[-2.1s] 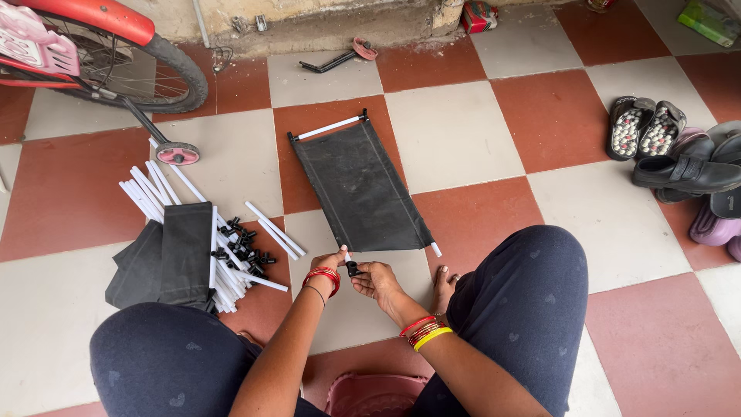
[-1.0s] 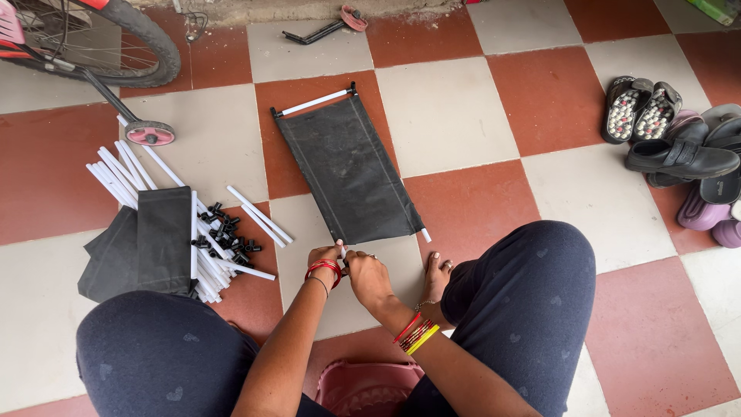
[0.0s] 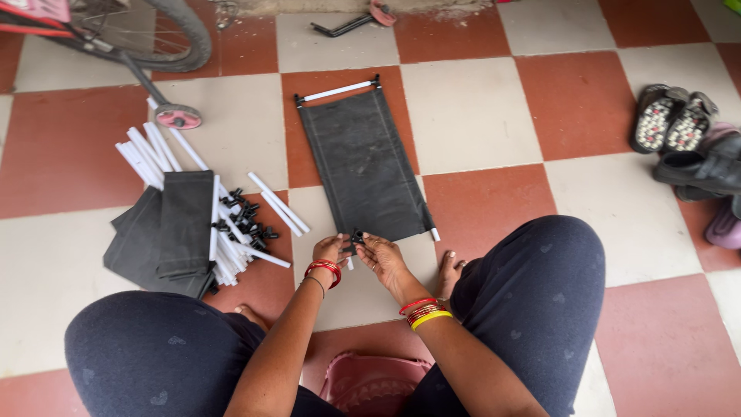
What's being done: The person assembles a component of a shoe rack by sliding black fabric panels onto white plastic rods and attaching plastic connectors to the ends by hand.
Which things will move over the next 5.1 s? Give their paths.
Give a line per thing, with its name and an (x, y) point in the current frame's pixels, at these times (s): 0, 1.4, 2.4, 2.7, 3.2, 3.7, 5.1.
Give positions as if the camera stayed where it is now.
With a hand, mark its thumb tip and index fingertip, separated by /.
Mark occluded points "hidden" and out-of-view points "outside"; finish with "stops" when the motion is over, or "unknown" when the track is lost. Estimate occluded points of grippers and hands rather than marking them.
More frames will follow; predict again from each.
black fabric panel with white side rods: (364, 167) (364, 167) (364, 167) (364, 167) (364, 167) (363, 166) (378, 155)
short white rod with black end connectors: (338, 90) (338, 90) (338, 90) (338, 90) (338, 90) (336, 86) (308, 115)
left hand: (340, 236)/(347, 238) (233, 248)/(228, 243) (242, 260)/(240, 254) (278, 249)/(281, 246) (300, 251)/(305, 247) (308, 247)/(313, 244) (348, 211)/(349, 205)
right hand: (365, 235)/(362, 236) (300, 261)/(303, 246) (344, 273)/(341, 269) (347, 275)/(351, 275) (342, 270)/(354, 265) (344, 268)/(355, 258) (438, 217)/(436, 221)

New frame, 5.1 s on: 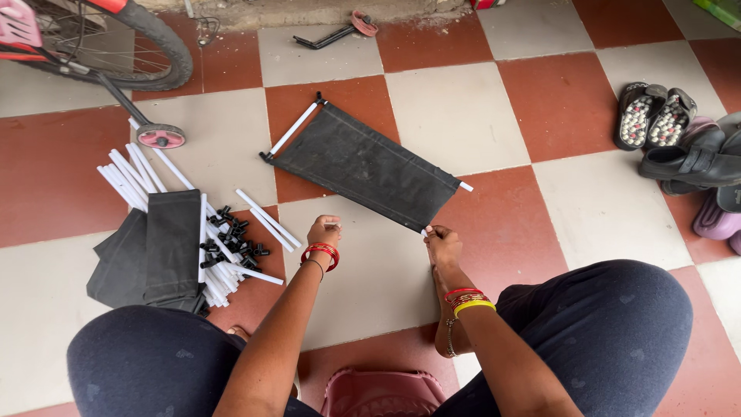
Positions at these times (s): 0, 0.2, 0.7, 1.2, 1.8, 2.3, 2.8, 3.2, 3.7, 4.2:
black fabric panel with white side rods: (366, 166) (354, 167) (352, 188) (369, 204) (381, 207) (380, 215) (386, 211) (396, 203) (398, 198) (408, 196)
short white rod with black end connectors: (294, 129) (282, 134) (262, 171) (273, 200) (283, 212) (286, 242) (291, 240) (281, 236) (288, 240) (307, 242)
left hand: (338, 225)/(339, 219) (347, 219)/(338, 204) (342, 204)/(340, 209) (372, 218)/(370, 225) (278, 250)/(265, 258) (284, 263)/(293, 275) (298, 261)/(300, 276) (286, 262)/(290, 274) (293, 260)/(296, 275) (318, 258)/(323, 274)
right hand: (429, 227)/(428, 231) (445, 220)/(445, 223) (457, 214)/(459, 216) (397, 223)/(401, 229) (415, 221)/(419, 220) (407, 221)/(410, 229) (371, 239)/(375, 244) (380, 229)/(390, 233) (375, 227)/(376, 238) (340, 263)/(340, 260)

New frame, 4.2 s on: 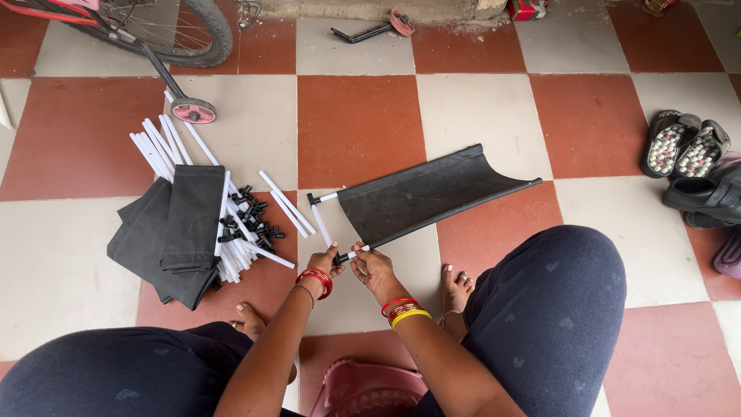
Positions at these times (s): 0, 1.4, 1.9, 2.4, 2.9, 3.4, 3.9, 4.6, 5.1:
black fabric panel with white side rods: (427, 195) (433, 193) (431, 186) (426, 181) (431, 189) (425, 180) (426, 178) (421, 180) (434, 193)
right hand: (356, 249)/(356, 247) (358, 238)/(358, 243) (361, 236)/(364, 243) (363, 236)/(363, 231) (358, 243)/(359, 246) (360, 238)/(360, 237) (362, 235)/(363, 240) (362, 234)/(360, 230) (364, 240)/(367, 252)

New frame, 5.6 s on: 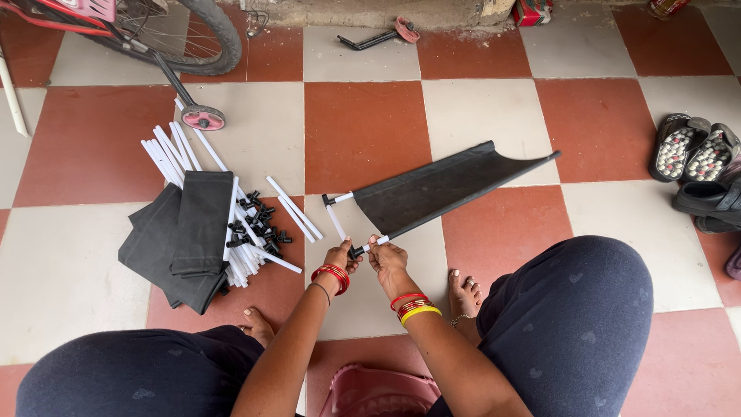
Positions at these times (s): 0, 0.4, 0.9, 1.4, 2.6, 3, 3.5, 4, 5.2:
black fabric panel with white side rods: (442, 185) (439, 185) (438, 189) (434, 184) (434, 199) (434, 193) (433, 195) (437, 193) (443, 198)
short white rod with black end connectors: (337, 225) (338, 227) (334, 223) (334, 230) (332, 235) (334, 229) (341, 223) (338, 229) (331, 244)
left hand: (347, 238)/(355, 251) (348, 243)/(356, 256) (348, 244)/(354, 257) (342, 241)/(350, 253) (338, 250)/(348, 263) (349, 266)/(349, 267) (357, 286)/(350, 275) (319, 219)/(313, 199) (353, 208)/(338, 199)
right hand: (371, 238)/(371, 241) (370, 242)/(373, 237) (371, 241)/(375, 248) (370, 236)/(370, 237) (385, 257)/(381, 256) (368, 249)/(367, 250) (342, 249)/(345, 235) (336, 254)/(334, 243) (358, 212)/(365, 206)

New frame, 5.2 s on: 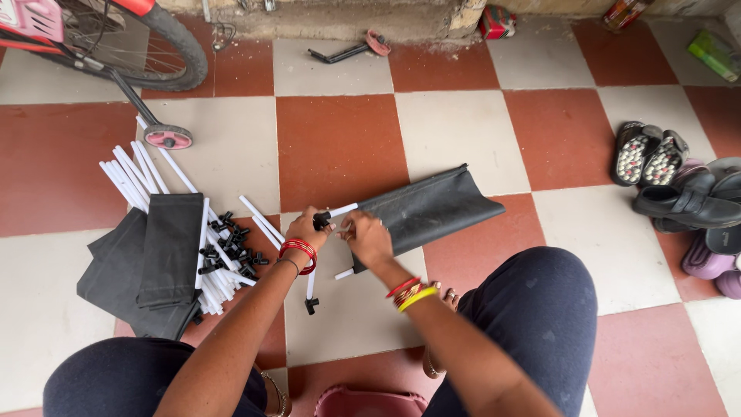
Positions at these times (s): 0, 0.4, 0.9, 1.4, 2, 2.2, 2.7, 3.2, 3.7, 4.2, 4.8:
black fabric panel with white side rods: (426, 212) (431, 216) (433, 222) (445, 230) (442, 230) (450, 227) (470, 215) (453, 220) (443, 200) (448, 203) (448, 203)
short white rod with black end connectors: (314, 264) (312, 265) (319, 281) (324, 272) (318, 251) (317, 248) (322, 243) (317, 224) (301, 221) (300, 220) (315, 218)
left hand: (335, 226)/(319, 217) (339, 244)/(324, 231) (346, 251)/(327, 241) (340, 249)/(329, 235) (330, 243)/(323, 230) (328, 243)/(321, 229) (325, 243)/(319, 227) (299, 217)/(287, 205) (272, 216)/(258, 214) (266, 217)/(253, 210) (257, 199)/(259, 185)
right hand: (340, 232)/(347, 225) (352, 245)/(345, 222) (351, 232)/(348, 229) (352, 233)/(350, 234) (343, 236)/(343, 228) (337, 235)/(337, 226) (335, 230)/(343, 226) (339, 236)/(344, 233) (347, 246)/(346, 243) (347, 234)/(346, 222) (355, 247)/(358, 236)

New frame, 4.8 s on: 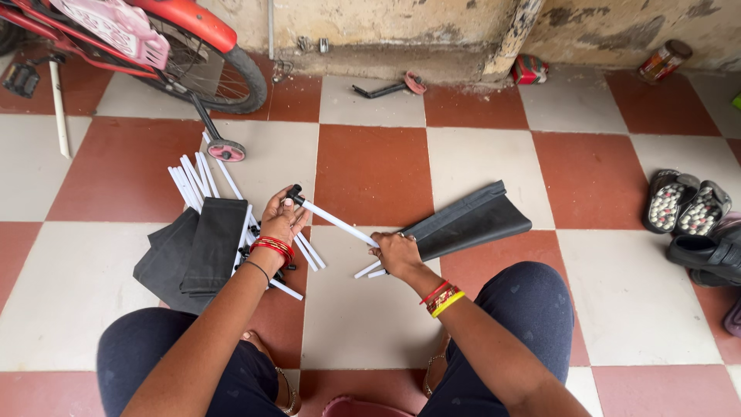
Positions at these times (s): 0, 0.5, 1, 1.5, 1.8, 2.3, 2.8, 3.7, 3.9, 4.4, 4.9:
short white rod with black end connectors: (338, 222) (343, 221) (321, 219) (316, 191) (326, 185) (314, 186) (314, 187) (316, 194) (317, 192) (312, 189) (307, 197)
left hand: (291, 200)/(294, 189) (347, 252)/(347, 246) (347, 243)/(348, 247) (334, 217)/(328, 215) (340, 210)/(345, 211) (330, 210)/(334, 212) (332, 205)/(337, 207) (329, 208)/(332, 210) stops
right hand: (371, 252)/(375, 244) (368, 249)/(374, 250) (354, 247)/(353, 250) (349, 262)/(358, 245) (354, 250)/(364, 242) (346, 242)/(350, 239) (352, 231)/(348, 232) (355, 226)/(347, 228) (360, 230)/(347, 235) (338, 242)/(337, 218) (346, 223)/(341, 229)

